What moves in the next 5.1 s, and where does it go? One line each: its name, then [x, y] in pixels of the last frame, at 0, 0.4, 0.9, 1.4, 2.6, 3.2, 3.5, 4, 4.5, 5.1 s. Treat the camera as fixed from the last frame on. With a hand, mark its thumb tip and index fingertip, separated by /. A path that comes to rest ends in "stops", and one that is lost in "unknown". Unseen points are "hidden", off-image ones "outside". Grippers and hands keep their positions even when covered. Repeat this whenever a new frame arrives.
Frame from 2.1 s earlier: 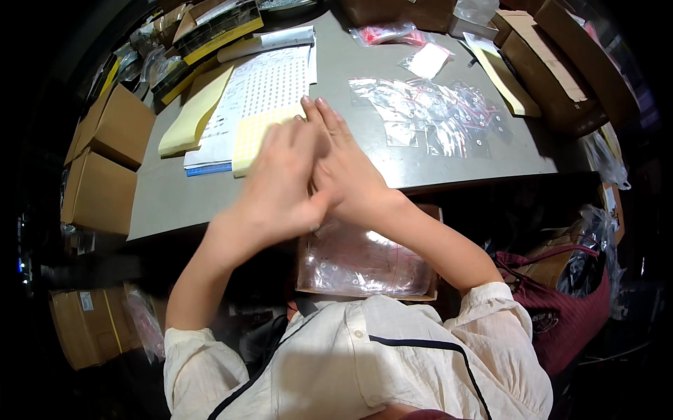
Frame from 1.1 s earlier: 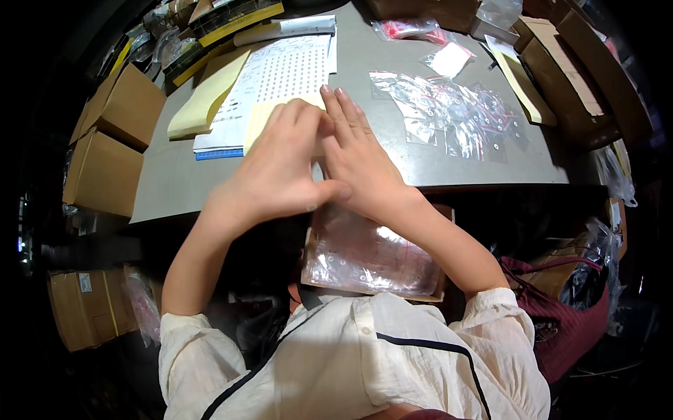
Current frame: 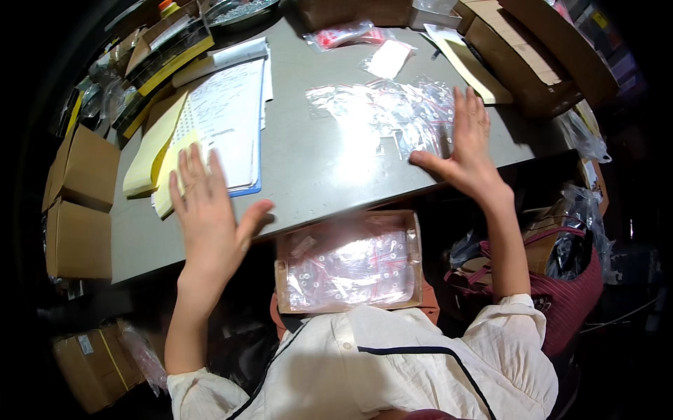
pile of small clear labeled bags: [394, 115] [382, 119] [368, 129] [359, 247] hidden hidden hidden hidden hidden hidden
clear wrapper with red print: [388, 59] [388, 59] [388, 59] [388, 59] [388, 59] [388, 59] [388, 59] [362, 37] [284, 87] [287, 77]
stack of small red-striped zip bags: [388, 59] [388, 59] [388, 59] [388, 59] [388, 59] [388, 59] [388, 59] [362, 37] [282, 88] [285, 71]
small round sticker: hidden hidden hidden hidden [231, 308] [251, 231] [264, 194] [286, 141] [286, 146] [265, 148]
left hand: [263, 202]/[212, 152] [364, 176]/[327, 93] [382, 176]/[369, 94] [344, 250]/[363, 206] [262, 260]/[271, 248] [254, 257]/[271, 239] [296, 136]/[296, 108] [304, 111]/[307, 102] [306, 114]/[285, 77] [298, 97]/[285, 89]
right hand: [409, 157]/[453, 88] [407, 151]/[433, 83] [361, 138]/[365, 102] [363, 246]/[354, 226] [401, 208]/[378, 192] [369, 159]/[355, 145] [350, 76]/[349, 52] [364, 56]/[358, 52] [301, 67]/[303, 61] [309, 83]/[326, 88]

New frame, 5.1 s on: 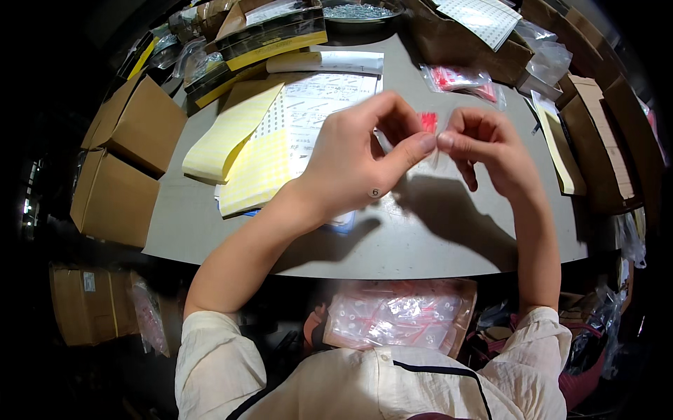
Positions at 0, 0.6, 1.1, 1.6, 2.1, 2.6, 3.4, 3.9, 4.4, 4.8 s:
clear wrapper with red print: [427, 131] [429, 139] [420, 136] [441, 103] [426, 137] [432, 139] [431, 110] [332, 37] [344, 76] [388, 96]
stack of small red-striped zip bags: [427, 124] [424, 138] [421, 134] [445, 107] [427, 138] [432, 141] [459, 112] [499, 75] [425, 148] [431, 155]
small round sticker: [374, 192] [382, 203] [386, 198] [391, 193] [394, 189] [396, 195] [356, 131] [275, 75] [326, 109] [383, 154]
left hand: [427, 153]/[412, 135] [418, 139]/[408, 152] [422, 154]/[414, 155] [408, 118]/[394, 107] [416, 136]/[391, 117] [421, 143]/[403, 120] [397, 110]/[394, 112] [293, 57]/[287, 60] [324, 90]/[333, 53] [362, 124]/[376, 85]
right hand: [439, 141]/[451, 149] [447, 129]/[453, 132] [440, 147]/[438, 137] [447, 122]/[440, 105] [440, 133]/[426, 128] [447, 146]/[431, 134] [466, 113]/[446, 88] [521, 82]/[501, 71] [437, 128]/[440, 102] [395, 161]/[397, 143]

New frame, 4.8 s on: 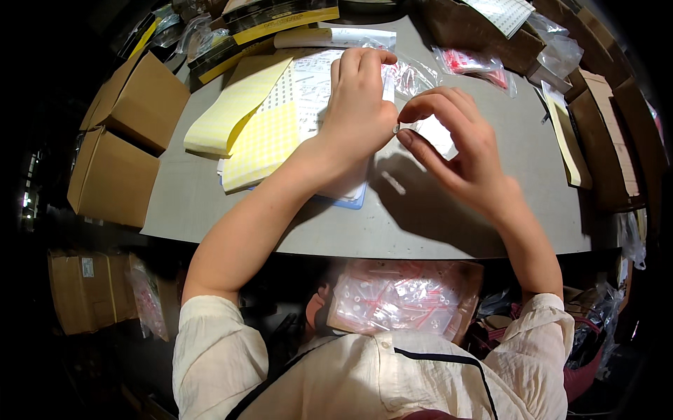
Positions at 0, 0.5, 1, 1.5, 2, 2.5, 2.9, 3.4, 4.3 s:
yellow sheet of round stickers: [265, 128] [265, 128] [265, 128] [265, 128] [265, 128] [289, 135] [277, 121] [287, 116] [463, 136]
small round sticker: [396, 129] [461, 161] [502, 186] hidden hidden hidden hidden hidden hidden
single small clear zip bag: hidden hidden [491, 178] [491, 177] [499, 253] hidden hidden hidden hidden
single small clear zip bag: hidden hidden [473, 168] [473, 168] [473, 168] [504, 179] [465, 171] [466, 187] hidden
left hand: [373, 100]/[389, 61] [364, 86]/[370, 55] [388, 107]/[411, 99] [388, 99]/[405, 78] [382, 78]/[398, 72] [283, 106]/[286, 76] [240, 167]/[211, 146] [275, 172]/[267, 163] [347, 339]/[360, 333]
right hand: [409, 136]/[412, 118] [452, 143]/[450, 117] [510, 193]/[511, 189] [501, 174]/[512, 165] [515, 245]/[515, 243] [511, 192]/[512, 189] [478, 183]/[486, 172] [399, 228]/[396, 211] [522, 217]/[525, 196]

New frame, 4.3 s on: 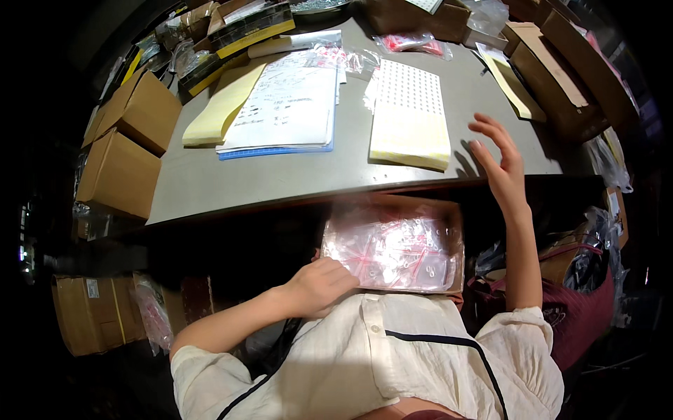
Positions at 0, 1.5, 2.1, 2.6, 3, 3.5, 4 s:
shallow cardboard box of bags: [392, 245] [471, 191] [464, 180] [451, 144] stops
left hand: [345, 294]/[356, 284] [271, 233]/[299, 192] [281, 226]/[302, 188] [291, 222]/[301, 182] [307, 366]/[304, 357] [296, 377]/[293, 372] [312, 384]/[309, 380]
right hand: [476, 143]/[474, 126] [538, 179]/[540, 166] [518, 181]/[520, 156] [513, 157]/[514, 139] [504, 206]/[514, 185] [439, 139]/[458, 141] [375, 102]/[385, 97]

